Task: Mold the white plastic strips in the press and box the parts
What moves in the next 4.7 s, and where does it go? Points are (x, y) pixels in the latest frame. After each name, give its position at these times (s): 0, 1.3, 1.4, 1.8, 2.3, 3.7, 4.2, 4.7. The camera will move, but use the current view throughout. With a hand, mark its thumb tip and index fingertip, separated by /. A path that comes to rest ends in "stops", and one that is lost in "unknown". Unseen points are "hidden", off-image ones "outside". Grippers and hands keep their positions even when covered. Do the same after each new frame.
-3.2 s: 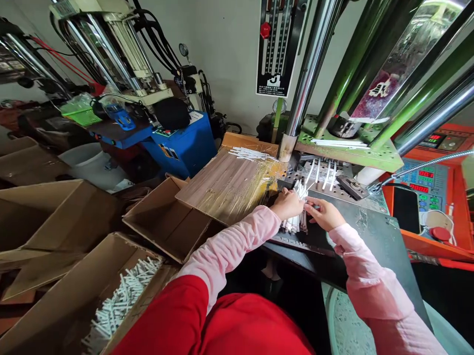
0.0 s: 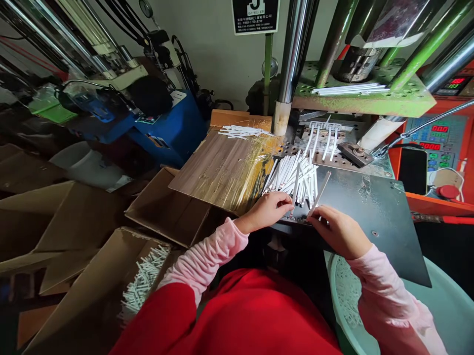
notched metal bar: (298, 221) (298, 221) (298, 221) (298, 221) (298, 221) (296, 196) (290, 183) (297, 172)
white plastic strip: (321, 193) (321, 195) (321, 195) (321, 195) (321, 195) (311, 193) hidden hidden
white plastic strip: hidden hidden (335, 182) (351, 191) (333, 199) (319, 191) hidden hidden
white plastic strip: hidden hidden hidden (289, 182) (290, 192) (285, 186) hidden hidden
left hand: (293, 207)/(292, 211) (278, 192)/(274, 194) (275, 190)/(271, 193) (283, 200)/(278, 206) (287, 214)/(284, 217) (274, 203)/(276, 199) (269, 189)/(269, 186) (276, 176)/(275, 173)
right hand: (310, 219)/(311, 223) (329, 196)/(334, 198) (350, 194)/(354, 197) (341, 214)/(341, 219) (320, 221)/(320, 226) unknown

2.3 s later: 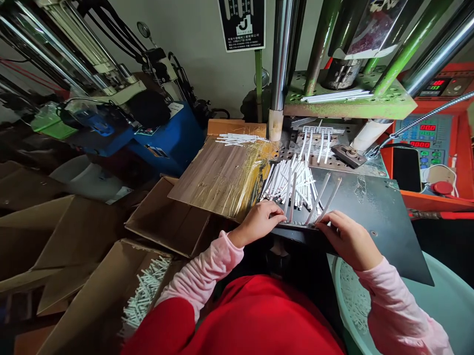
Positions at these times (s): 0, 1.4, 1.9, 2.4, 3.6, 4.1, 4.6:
notched metal bar: (300, 226) (293, 197) (285, 186) (292, 175) (314, 131) hidden hidden
notched metal bar: (318, 129) hidden hidden hidden (303, 216) stops
bunch of four molded white strips: (315, 146) hidden hidden hidden (301, 253) stops
white plastic strip: (318, 198) (308, 196) hidden hidden hidden hidden hidden
white plastic strip: (330, 200) (316, 193) hidden hidden hidden hidden hidden
left hand: (286, 218)/(283, 221) (272, 207)/(274, 203) (267, 193)/(266, 191) (273, 181)/(272, 178) unknown

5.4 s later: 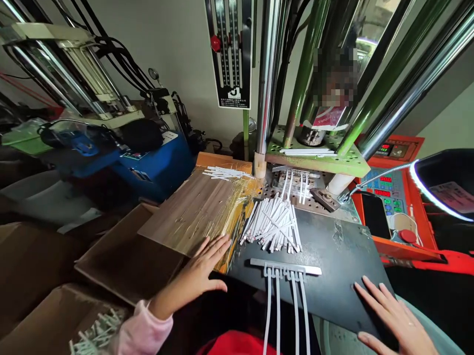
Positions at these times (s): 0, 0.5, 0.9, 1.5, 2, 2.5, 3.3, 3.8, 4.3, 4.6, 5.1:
notched metal bar: (285, 267) (285, 267) (285, 267) (285, 267) (284, 276) (280, 281) (270, 291) stops
bunch of four molded white strips: (287, 314) (287, 314) (287, 314) (287, 314) (291, 239) (299, 260) (210, 216) (209, 221) stops
white plastic strip: hidden hidden hidden hidden hidden hidden hidden hidden (275, 238) (277, 248) (269, 252)
left hand: (227, 279)/(233, 241) (217, 267)/(236, 244) (221, 268)/(238, 244) (251, 276)/(255, 255) (273, 285)/(276, 269) (306, 269)/(305, 270) (219, 202)/(214, 206) (262, 238)/(264, 240) (260, 236)/(262, 239) (266, 245)/(265, 247) (272, 267)/(272, 270)
right hand: (364, 325)/(360, 288) (372, 325)/(358, 290) (372, 325)/(358, 287) (346, 314)/(337, 283) (290, 283)/(288, 276) (290, 281)/(289, 277) (306, 282)/(301, 269) unknown

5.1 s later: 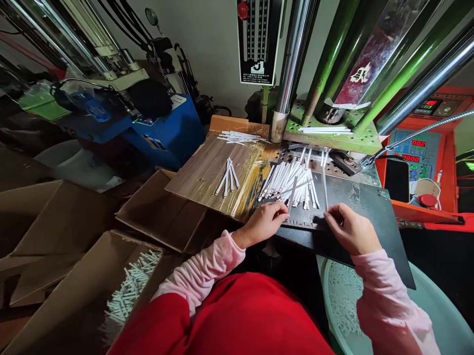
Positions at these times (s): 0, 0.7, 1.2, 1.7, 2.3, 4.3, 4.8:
notched metal bar: (296, 225) (296, 225) (296, 225) (296, 225) (296, 225) (299, 202) (289, 195)
white plastic strip: (324, 187) (309, 194) (306, 196) (306, 196) (306, 196) (303, 198) hidden
white plastic strip: hidden hidden hidden (317, 193) (373, 196) (320, 201) (315, 182)
left hand: (287, 216)/(287, 218) (285, 217)/(285, 219) (270, 196)/(270, 201) (258, 200)/(260, 204) (278, 210)/(276, 213) (275, 212)/(275, 207) (268, 201)/(268, 197)
right hand: (323, 214)/(327, 217) (301, 219)/(303, 223) (322, 203)/(325, 204) (323, 204)/(325, 206) (348, 223)/(349, 223) unknown

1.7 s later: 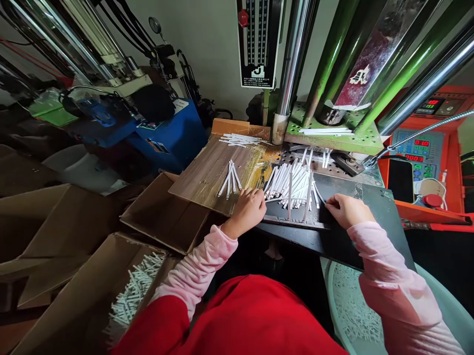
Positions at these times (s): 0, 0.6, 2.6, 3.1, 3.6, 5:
notched metal bar: (296, 223) (296, 223) (300, 205) (291, 198) (292, 184) (316, 136)
white plastic strip: (319, 194) (376, 196) (322, 202) (317, 184) (320, 163) hidden
left hand: (260, 202)/(263, 206) (281, 211)/(278, 214) (277, 214)/(277, 209) (270, 203)/(270, 199) (268, 189)/(269, 186) (304, 141)/(307, 138)
right hand: (326, 206)/(327, 208) (352, 224)/(353, 224) unknown

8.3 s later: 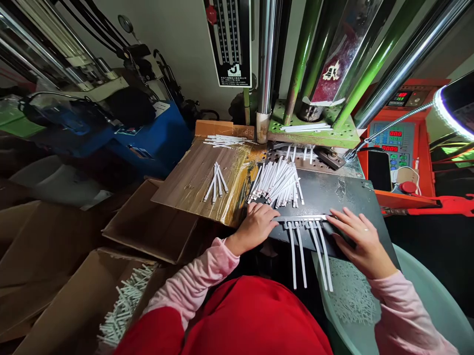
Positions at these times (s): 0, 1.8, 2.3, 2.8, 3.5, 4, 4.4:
notched metal bar: (302, 218) (285, 226) stops
white plastic strip: hidden hidden hidden (305, 185) (311, 196) (306, 195) (306, 195)
left hand: (277, 224)/(278, 216) (258, 189)/(255, 192) (264, 201)/(266, 204) (280, 222)/(279, 225) (282, 219)/(282, 221) (268, 199)/(266, 203) (265, 196)/(266, 199)

